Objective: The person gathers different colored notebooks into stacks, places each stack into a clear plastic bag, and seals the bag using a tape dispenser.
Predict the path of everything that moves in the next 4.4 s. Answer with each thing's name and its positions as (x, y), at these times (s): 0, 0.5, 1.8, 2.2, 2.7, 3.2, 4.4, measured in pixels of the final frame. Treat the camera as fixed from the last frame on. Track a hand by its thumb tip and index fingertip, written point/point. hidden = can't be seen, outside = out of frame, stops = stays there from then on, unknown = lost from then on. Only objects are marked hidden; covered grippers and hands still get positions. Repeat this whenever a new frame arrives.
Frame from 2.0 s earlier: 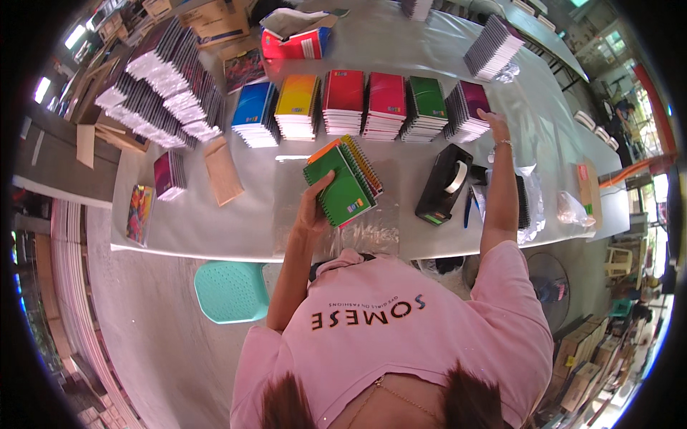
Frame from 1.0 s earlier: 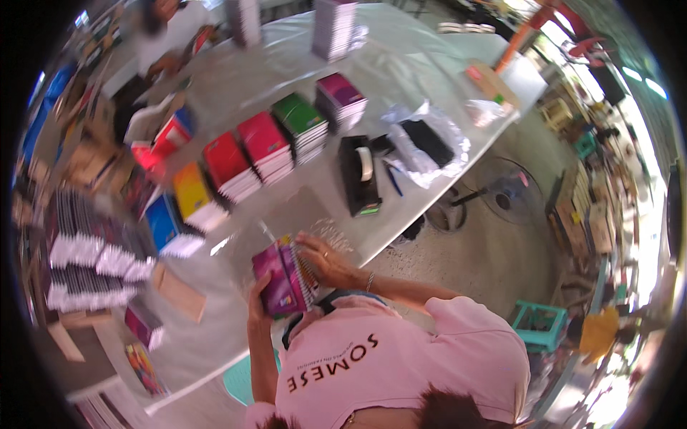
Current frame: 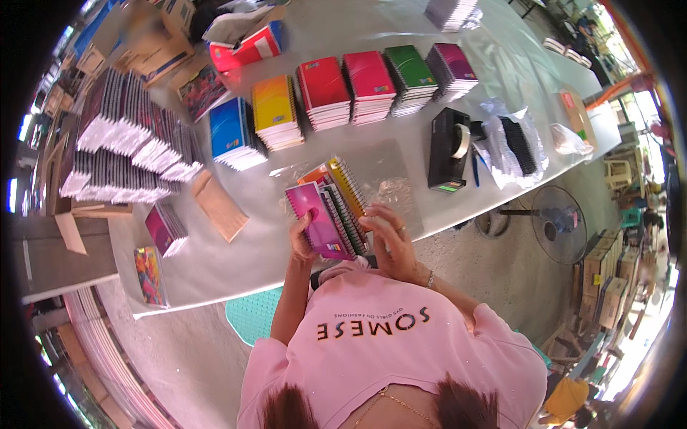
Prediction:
stack of assorted spiral notebooks: (327, 211) (330, 214) (344, 224) (344, 228) (343, 222) (339, 224) (332, 216)
purple spiral notebook: (316, 221) (313, 230) (308, 240) (309, 243) (314, 235) (306, 235) (315, 228)
left hand: (304, 211)/(320, 198) (290, 225)/(320, 200) (297, 226)/(324, 209) (296, 229)/(324, 214) (296, 230)/(326, 215) (298, 227)/(319, 212) (316, 227)/(327, 207)
right hand: (376, 231)/(363, 218) (356, 258)/(348, 233) (357, 264)/(332, 250) (354, 272)/(335, 256) (360, 265)/(349, 235) (354, 282)/(330, 265) (360, 254)/(371, 219)

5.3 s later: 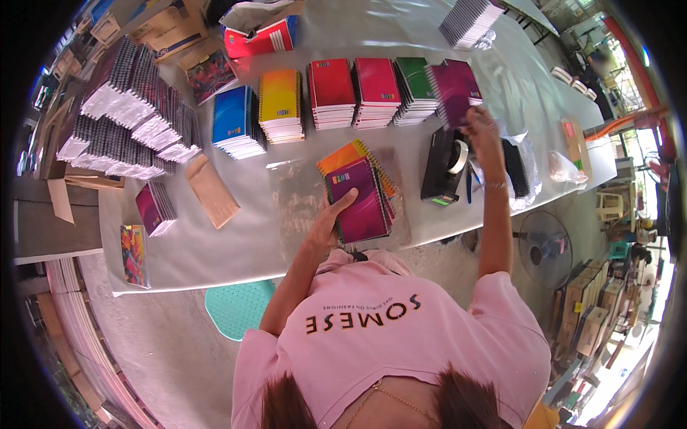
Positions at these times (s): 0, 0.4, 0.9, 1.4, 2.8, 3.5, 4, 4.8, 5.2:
stack of assorted spiral notebooks: (357, 193) (346, 190) (321, 199) (314, 200) (317, 197) (320, 204) (328, 220) (355, 201) (347, 217)
purple spiral notebook: (453, 93) (464, 80) (465, 91) stops
purple spiral notebook: (356, 201) (346, 198) (322, 199) (318, 197) (375, 155) (383, 153) (334, 229) hidden hidden
red spiral notebook: (331, 83) (331, 83) (333, 83) (332, 88) (319, 195) (324, 202) (320, 239) hidden hidden
left hand: (356, 191)/(348, 177) (342, 186)/(339, 179) (298, 187)/(309, 178) (310, 195)/(300, 180) (308, 192)/(306, 180) (301, 194)/(311, 187) (288, 208)/(318, 197) (332, 223)/(313, 194) (346, 239)/(327, 196)
right hand: (470, 112)/(467, 107) (434, 87)/(439, 73) (354, 107)/(343, 88) (327, 157)/(333, 133) (359, 178)/(360, 161) (387, 146)/(394, 132) (345, 201)/(314, 201) (356, 226)/(369, 185) (350, 235)/(358, 187)

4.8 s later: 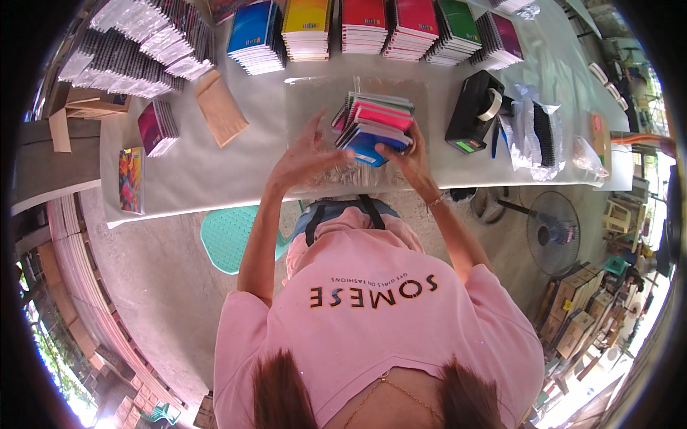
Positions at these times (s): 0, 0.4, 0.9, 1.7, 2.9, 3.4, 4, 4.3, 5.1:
stack of assorted spiral notebooks: (374, 128) (363, 144) (356, 146) (357, 141) (360, 134) (359, 131) stops
left hand: (346, 147)/(328, 116) (359, 168)/(343, 118) (346, 168)/(336, 121) (344, 164)/(330, 122) (350, 152)/(332, 116) (346, 129)/(334, 117) (345, 129)/(332, 112) (345, 127)/(334, 112) (310, 147)/(291, 134)
right hand: (372, 154)/(391, 113) (364, 164)/(378, 115) (368, 167)/(376, 125) (369, 162)/(376, 123) (369, 155)/(375, 120) (370, 134)/(371, 128) (371, 132)/(375, 128) (371, 130)/(376, 125) (409, 155)/(417, 146)

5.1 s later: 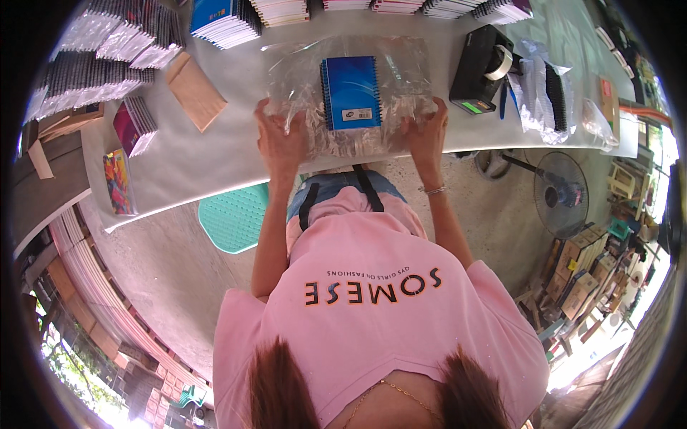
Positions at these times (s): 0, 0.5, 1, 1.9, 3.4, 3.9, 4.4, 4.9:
clear plastic bag: (350, 100) (349, 99) (350, 98) (351, 96) (350, 96) (349, 87) (348, 82) (346, 83)
left hand: (299, 116)/(276, 104) (290, 122)/(296, 122) (301, 135)/(302, 111) (328, 129)/(320, 115) (312, 76)/(315, 62) (321, 73)/(312, 80) (345, 81)/(340, 84) (332, 93)/(337, 81)
right hand: (411, 116)/(419, 106) (414, 126)/(413, 119) (409, 129)/(402, 113) (377, 126)/(382, 117) (405, 81)/(403, 79) (392, 79)/(391, 84) (363, 85)/(367, 80) (360, 88)/(364, 84)

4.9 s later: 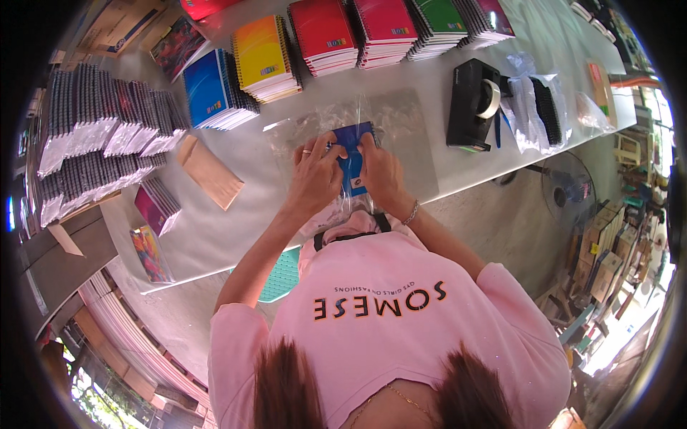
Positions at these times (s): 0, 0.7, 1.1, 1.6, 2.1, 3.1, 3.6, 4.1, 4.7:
clear plastic bag: (350, 156) (347, 156) (351, 159) (348, 164) (348, 162) (349, 162) (350, 161) (355, 154) (356, 169)
left hand: (339, 165)/(341, 152) (364, 179)/(353, 131) (366, 178)/(355, 130) (360, 177)/(344, 126) (352, 163)/(345, 136) (352, 165)/(343, 136) (353, 166)/(333, 137) (341, 147)/(321, 133) (351, 188)/(309, 148)
right hand: (363, 152)/(366, 148) (363, 143)/(364, 141) (373, 147)/(367, 140) (360, 171)/(353, 132) (451, 125)/(468, 115) (408, 150)/(408, 151) (346, 151)/(361, 147) (364, 138)/(373, 123) (371, 181)/(379, 130)

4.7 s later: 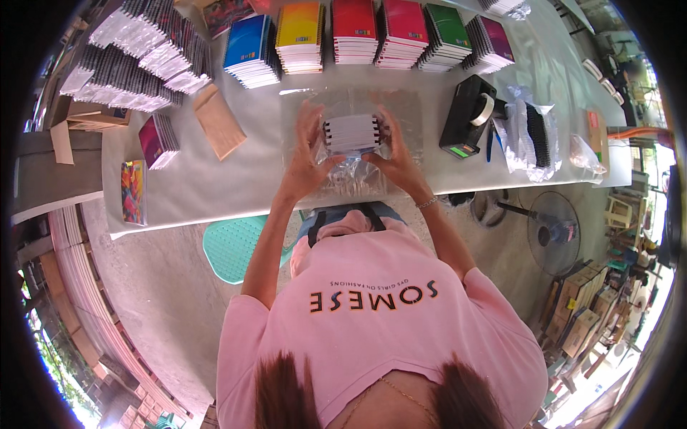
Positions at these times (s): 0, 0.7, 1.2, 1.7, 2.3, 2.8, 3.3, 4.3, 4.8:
clear plastic bag: (352, 142) (352, 143) (352, 143) (352, 145) (352, 145) (349, 148) (351, 156) (352, 145) (354, 145)
left hand: (344, 157)/(316, 110) (346, 154)/(321, 129) (338, 157)/(339, 136) (339, 149)/(344, 138) (346, 135)/(347, 119) (344, 138)/(352, 128) (341, 146)/(353, 141) (346, 152)/(349, 149) (346, 153)/(351, 149)
right hand: (364, 158)/(380, 114) (368, 160)/(377, 120) (372, 159)/(367, 134) (364, 155)/(358, 138) (361, 133)/(355, 113) (360, 155)/(356, 125) (360, 153)/(360, 135) (473, 154)/(467, 157) (391, 152)/(388, 158)

